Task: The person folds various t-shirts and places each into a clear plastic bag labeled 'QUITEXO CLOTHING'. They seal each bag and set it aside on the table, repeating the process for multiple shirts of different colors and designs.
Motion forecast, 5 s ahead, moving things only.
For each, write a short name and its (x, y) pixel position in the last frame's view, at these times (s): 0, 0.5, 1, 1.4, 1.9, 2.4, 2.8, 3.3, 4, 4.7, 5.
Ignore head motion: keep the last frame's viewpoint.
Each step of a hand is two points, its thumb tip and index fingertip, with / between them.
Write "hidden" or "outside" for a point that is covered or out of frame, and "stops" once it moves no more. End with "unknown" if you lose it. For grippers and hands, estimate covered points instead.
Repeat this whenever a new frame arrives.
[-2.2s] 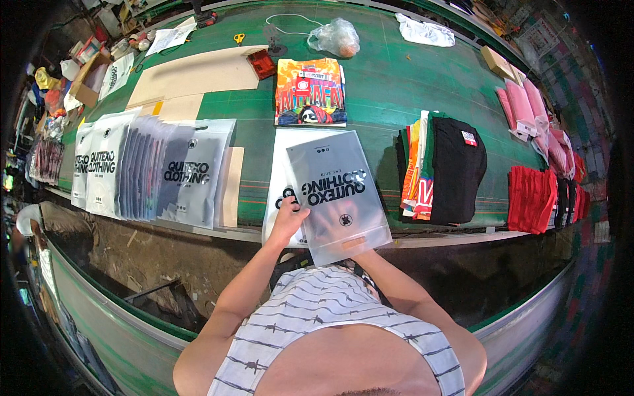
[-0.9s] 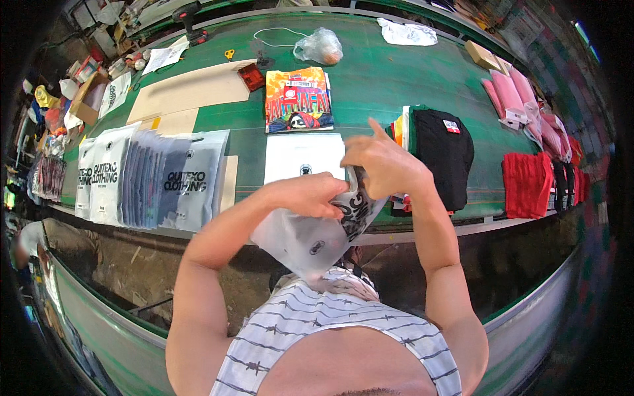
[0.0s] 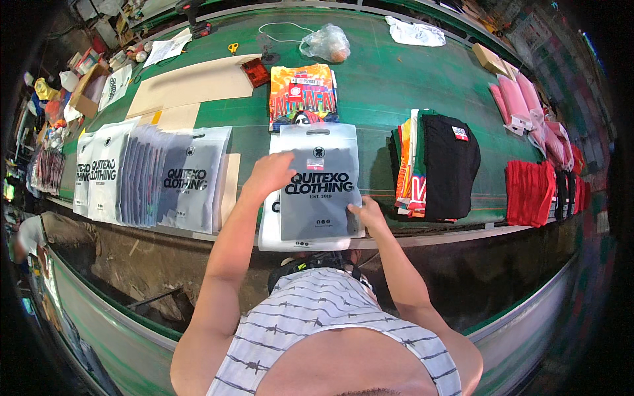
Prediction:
frosted QUITEXO bag with black shirt: (320, 183) (319, 182) (321, 180) (322, 177) (316, 177) (317, 177) (317, 179) (319, 178) (309, 175) (314, 170) (304, 172)
left hand: (293, 173)/(290, 157) (288, 145)/(281, 140) (290, 136)/(290, 140) (292, 137)/(291, 138) (293, 142)/(293, 141) (291, 143)/(290, 143) (284, 142)/(284, 141) (278, 139)/(277, 139) (284, 213)/(273, 198) (297, 207)/(289, 200) (287, 203)/(282, 199)
right hand: (349, 205)/(354, 199) (353, 145)/(359, 144) (354, 139)/(353, 142) (345, 130)/(359, 115) (299, 141)/(292, 128) (302, 143)/(296, 132) (327, 136)/(320, 130) (360, 132)/(355, 128) (352, 199)/(360, 189) (348, 175)/(351, 167) (339, 183)/(341, 164)

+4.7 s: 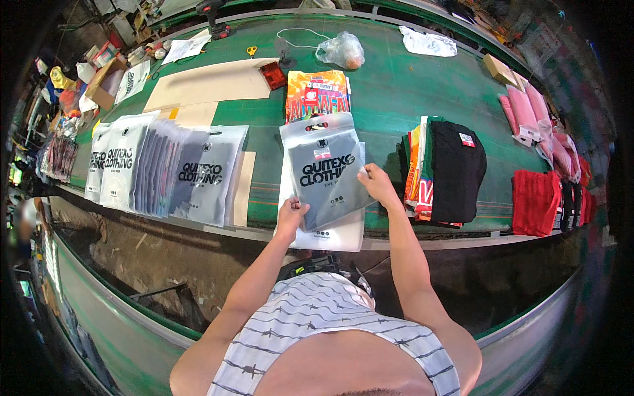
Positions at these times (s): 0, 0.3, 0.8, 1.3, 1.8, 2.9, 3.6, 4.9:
frosted QUITEXO bag with black shirt: (327, 171) (318, 172) (281, 171) (198, 171) (205, 170) stops
frosted QUITEXO plastic bag: (331, 236) (331, 236) (331, 236) (331, 236) (331, 236) (324, 194) (324, 191) (306, 193)
left hand: (308, 206)/(301, 199) (299, 202)/(294, 197) (256, 200)/(253, 193) (176, 192)/(174, 179) (203, 207)/(197, 188) (277, 224)/(275, 209) (285, 213)/(277, 208) (307, 227)/(305, 200)
right hand: (359, 177)/(363, 170) (350, 185)/(353, 167) (308, 201)/(313, 184) (227, 201)/(239, 183) (227, 199)/(233, 183) (360, 222)/(369, 219) (361, 215)/(372, 211) (260, 240)/(266, 209)

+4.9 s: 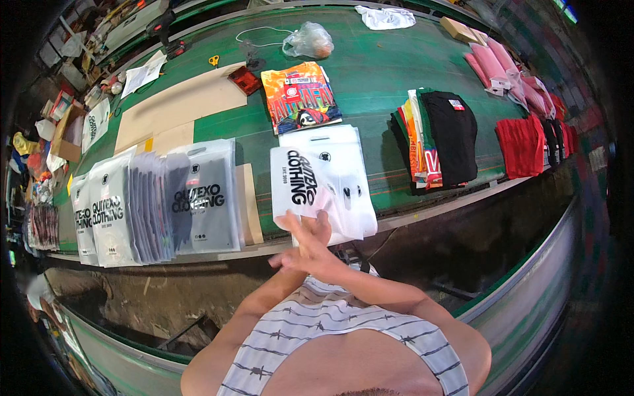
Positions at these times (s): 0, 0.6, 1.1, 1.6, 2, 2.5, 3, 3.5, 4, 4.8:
frosted QUITEXO plastic bag: (322, 193) (325, 168) (335, 167) (328, 147) (330, 156) stops
folded black t-shirt: (451, 137) (451, 137) (451, 137) (451, 137) (451, 137) (453, 133) (458, 127) (429, 212) (391, 213) (331, 180)
left hand: (327, 226)/(317, 199) (299, 190)/(296, 154) (308, 180)/(296, 159) (303, 167)/(286, 145) (309, 184)/(296, 168) (363, 193)/(353, 176) (420, 183)/(420, 172) (412, 208)/(424, 204) (351, 199)/(371, 191) (323, 211)/(312, 195)
right hand: (294, 255)/(288, 221) (378, 175)/(374, 167) (373, 173)/(374, 164) (373, 162)/(375, 154) (372, 179)/(377, 168) (447, 183)/(449, 174) (472, 163)/(474, 154) (431, 185)/(427, 161) (411, 172)/(403, 168) (354, 205)/(355, 194)

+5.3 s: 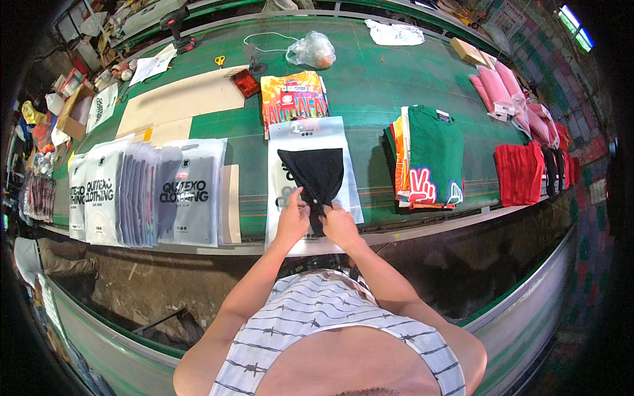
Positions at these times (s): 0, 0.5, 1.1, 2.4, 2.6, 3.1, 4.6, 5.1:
frosted QUITEXO plastic bag: (309, 142) (304, 174) (307, 174) (318, 174) (322, 168) (334, 170) (339, 167) (349, 169)
folded black t-shirt: (317, 180) (332, 166) (333, 165) (357, 220) (355, 206) (340, 175) (334, 164) (341, 175)
left hand: (308, 209)/(303, 194) (305, 223)/(303, 216) (295, 221)/(299, 220) (305, 217)/(317, 191) (318, 210)/(335, 181) (343, 230)/(362, 196) (324, 161)/(328, 161) (336, 181)/(348, 178)
right hand: (323, 218)/(327, 211) (347, 199)/(350, 192) (350, 197)/(353, 188) (395, 244)/(389, 233) (382, 235)/(376, 223) (347, 201)/(346, 189) (348, 263)/(349, 257) (351, 166)/(351, 159)

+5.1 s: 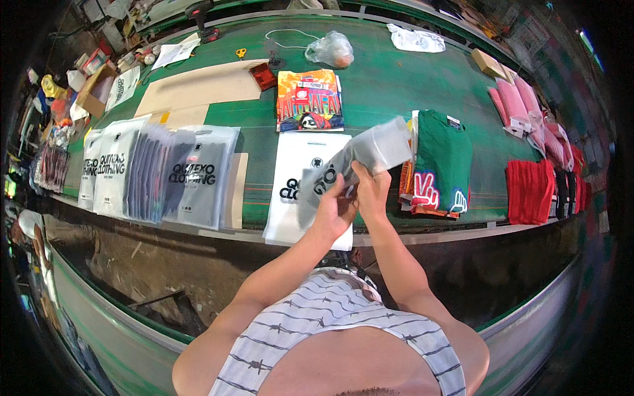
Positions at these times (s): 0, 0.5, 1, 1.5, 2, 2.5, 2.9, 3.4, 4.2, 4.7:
frosted QUITEXO plastic bag: (355, 166) (340, 156) (325, 202) (323, 193) stops
folded black t-shirt: (347, 172) (326, 181) (325, 211) (322, 203) stops
left hand: (339, 177)/(353, 176) (279, 175)/(280, 165) (296, 199)/(294, 196) (296, 149)/(291, 146) (297, 149)/(295, 152) stops
right hand: (355, 163)/(357, 156) (357, 183)/(361, 151) (357, 179)/(360, 175) (360, 159)/(361, 160) (362, 163)/(360, 167) (363, 163)/(361, 167) (363, 157)/(371, 150) (301, 152)/(291, 129) (316, 153)/(314, 145) (356, 156)/(353, 148)

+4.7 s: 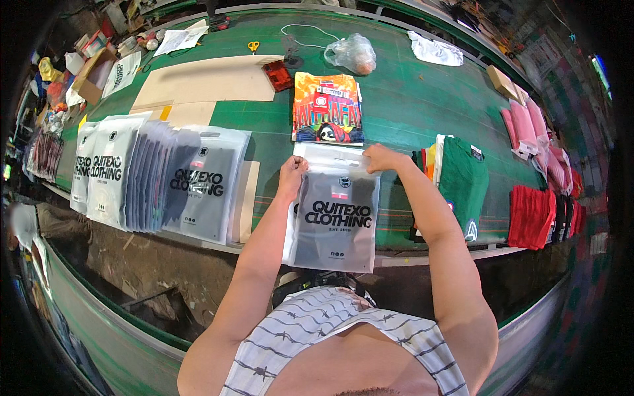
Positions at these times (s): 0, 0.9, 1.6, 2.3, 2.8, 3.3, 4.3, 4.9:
frosted QUITEXO plastic bag: (337, 213) (338, 210) (360, 218) (255, 196) (198, 183) stops
folded black t-shirt: (336, 222) (336, 219) (360, 228) (254, 203) (196, 191) stops
frosted QUITEXO plastic bag: (290, 226) (290, 226) (290, 226) (290, 226) (290, 226) (290, 226) (338, 210) (354, 214)
left hand: (307, 162)/(307, 162) (307, 202)/(304, 188) (359, 238)/(374, 207) (227, 197)/(225, 169) (181, 204)/(180, 190) (232, 220)/(236, 209) (286, 242)/(277, 231) (324, 236)/(318, 225)
right hand: (371, 171)/(367, 162) (368, 222)/(377, 209) (389, 213)/(383, 208) (297, 218)/(306, 190) (231, 201)/(243, 181) (301, 218)/(307, 212) (354, 232)/(367, 220) (440, 238)/(445, 229)

